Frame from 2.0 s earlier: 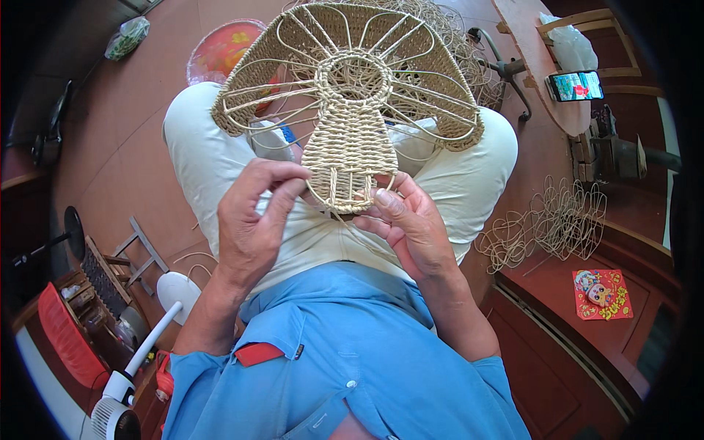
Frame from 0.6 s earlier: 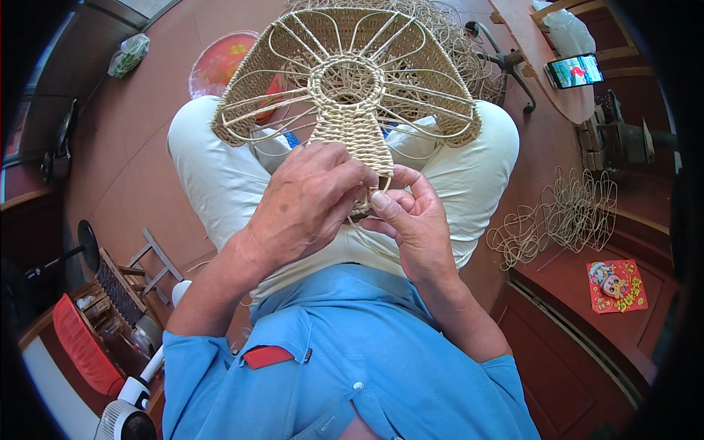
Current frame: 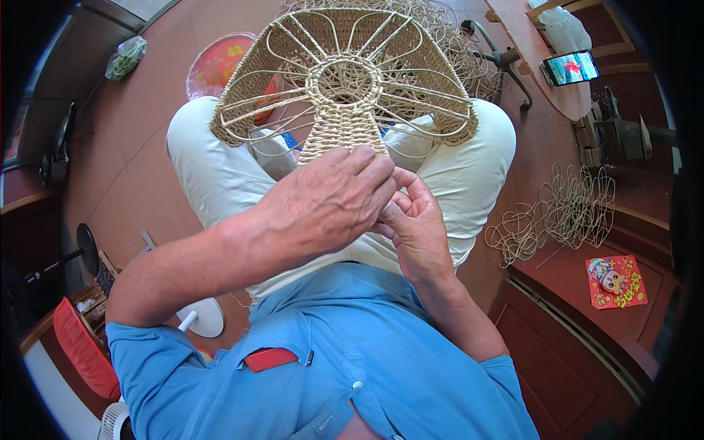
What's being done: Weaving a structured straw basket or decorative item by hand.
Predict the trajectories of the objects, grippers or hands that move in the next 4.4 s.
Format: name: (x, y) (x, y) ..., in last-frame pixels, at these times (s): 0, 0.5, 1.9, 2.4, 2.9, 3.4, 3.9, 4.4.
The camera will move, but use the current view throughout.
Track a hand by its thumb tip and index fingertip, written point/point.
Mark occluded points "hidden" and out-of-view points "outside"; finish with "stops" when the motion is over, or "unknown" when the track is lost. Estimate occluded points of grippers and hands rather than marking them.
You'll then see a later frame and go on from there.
woven straw basket with wire frame: (344, 108) (344, 108) (344, 109) (343, 84) (345, 109) stops
straw weaving strand: (366, 203) (373, 187) (321, 181) (412, 144) (399, 167) (391, 176) (390, 175) (364, 167)
left hand: (369, 208)/(374, 187) (349, 203)/(356, 190) (308, 170)/(317, 185) (379, 124)/(380, 129) (317, 164)/(322, 159) (337, 195)/(337, 181) (327, 187)/(325, 176) (341, 197)/(326, 191)
right hand: (382, 193)/(383, 173) (379, 194)/(381, 175) (358, 194)/(369, 166) (358, 191)/(372, 158) (360, 192)/(372, 164) (360, 190)/(363, 165) (363, 192)/(354, 172) (363, 194)/(354, 168)

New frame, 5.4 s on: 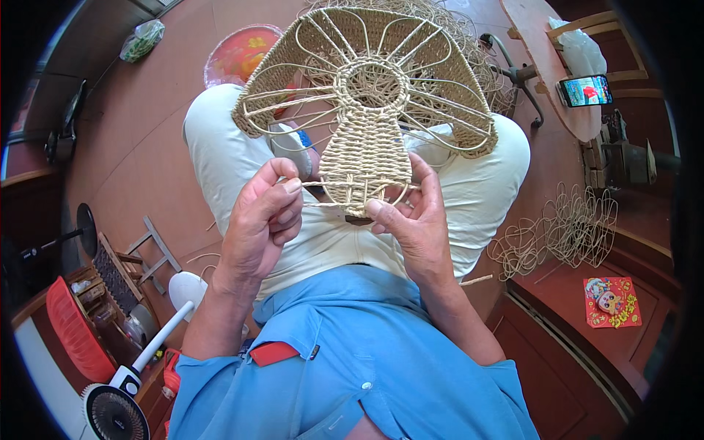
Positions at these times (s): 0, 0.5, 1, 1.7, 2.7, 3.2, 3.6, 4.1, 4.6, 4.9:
straw weaving strand: (310, 184) (311, 199) (259, 175) (268, 183) (241, 210) (238, 210) (246, 217) (245, 222) (246, 227) (246, 228)
left hand: (291, 181)/(293, 172) (306, 200)/(303, 189) (192, 160)/(202, 144) (218, 193)/(222, 197) (356, 200)/(359, 186) (355, 196)/(353, 191) (352, 189)/(354, 184) (353, 183)/(347, 183) stops
right hand: (374, 203)/(403, 159) (372, 204)/(413, 155) (373, 205)/(411, 156) (374, 208)/(407, 157) (378, 203)/(407, 154) (376, 203)/(404, 153) (376, 201)/(400, 152) (380, 182)/(390, 148) (378, 178)/(385, 152) (376, 176)/(376, 155)

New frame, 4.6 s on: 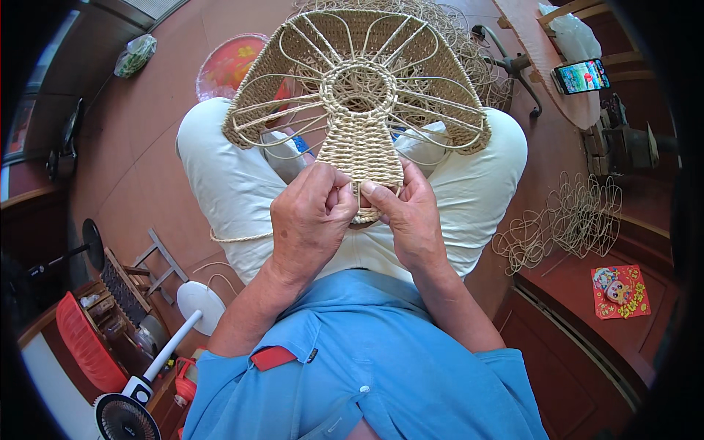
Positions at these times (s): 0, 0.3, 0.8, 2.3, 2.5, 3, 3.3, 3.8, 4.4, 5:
left hand: (343, 188)/(339, 187) (343, 190)/(337, 190) (332, 189)/(333, 177) (344, 197)/(344, 189) (343, 197)/(344, 190) (347, 190)/(346, 186) (345, 196)/(342, 188) (346, 191)/(345, 177) (345, 187)/(341, 180) (348, 188)/(357, 171)
right hand: (370, 182)/(377, 155) (367, 181)/(367, 159) (365, 181)/(362, 161) (365, 188)/(368, 154) (365, 187)/(370, 155) (363, 189)/(365, 164) (364, 189)/(364, 163) (364, 188)/(360, 160) (362, 190)/(363, 158) (362, 185)/(370, 159)

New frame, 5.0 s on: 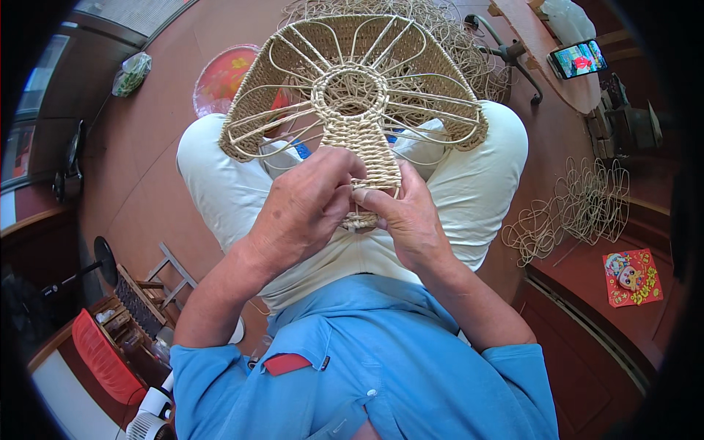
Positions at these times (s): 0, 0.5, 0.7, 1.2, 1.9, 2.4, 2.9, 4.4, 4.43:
straw weaving strand: hidden hidden hidden (310, 228) (328, 223) (300, 189) (252, 201) (219, 226) (221, 220)
left hand: (346, 195)/(354, 177) (341, 188)/(347, 165) (339, 184)/(348, 167) (295, 194)/(298, 193) (319, 216)/(318, 220) (293, 196)/(284, 199) (324, 210)/(321, 201) (135, 253)/(137, 248) (148, 249)/(148, 245)
right hand: (360, 191)/(368, 163) (362, 181)/(376, 156) (358, 181)/(372, 157) (361, 177)/(367, 157) (351, 204)/(348, 186) (346, 213)/(348, 184) (343, 213)/(341, 187) (346, 206)/(332, 201) (346, 206)/(332, 201)

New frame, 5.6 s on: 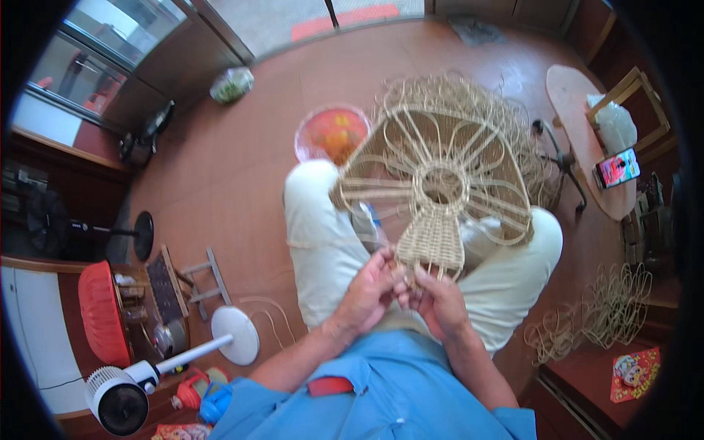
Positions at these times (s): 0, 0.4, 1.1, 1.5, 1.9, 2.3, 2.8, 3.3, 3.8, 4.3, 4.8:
straw weaving strand: (363, 225) (344, 212) (275, 257) (338, 268) (349, 231) (346, 244) (344, 252) stops
left hand: (402, 263)/(403, 245) (378, 261)/(380, 250) (190, 233)/(198, 223) (388, 297)/(391, 289) (405, 267)/(403, 266) (406, 272)/(405, 266) (405, 271)/(403, 268) (401, 272)/(403, 266) (412, 282)/(428, 263) (423, 288)/(435, 268) (420, 287)/(428, 268)
right hand: (419, 267)/(401, 263) (421, 255)/(405, 254) (419, 256)/(404, 252) (421, 257)/(406, 252) (422, 258)/(407, 252) (426, 263)/(414, 250) (421, 271)/(414, 256) (429, 263)/(423, 249) (434, 267)/(434, 241) (445, 272)/(432, 246) (431, 265)/(423, 243)

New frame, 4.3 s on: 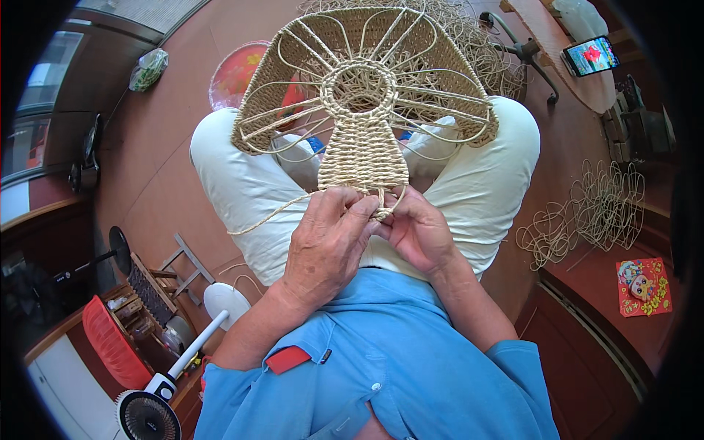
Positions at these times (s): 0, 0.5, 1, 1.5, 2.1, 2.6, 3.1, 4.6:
straw weaving strand: (275, 212) (272, 213) (274, 213) (282, 213) (281, 221) (279, 224) (426, 191) (399, 205)
left hand: (372, 226)/(378, 200) (368, 225)/(370, 202) (373, 226)/(371, 200) (390, 223)/(390, 191) (389, 217)/(385, 201) (388, 216)/(383, 199) (390, 217)/(390, 198) (381, 222)/(389, 211)
right hand: (397, 200)/(375, 172) (377, 195)/(365, 170) (418, 192)/(411, 183) (419, 185)/(420, 176) (419, 198)/(427, 176) (401, 208)/(406, 197) (459, 202)/(467, 202) (408, 210)/(406, 197)

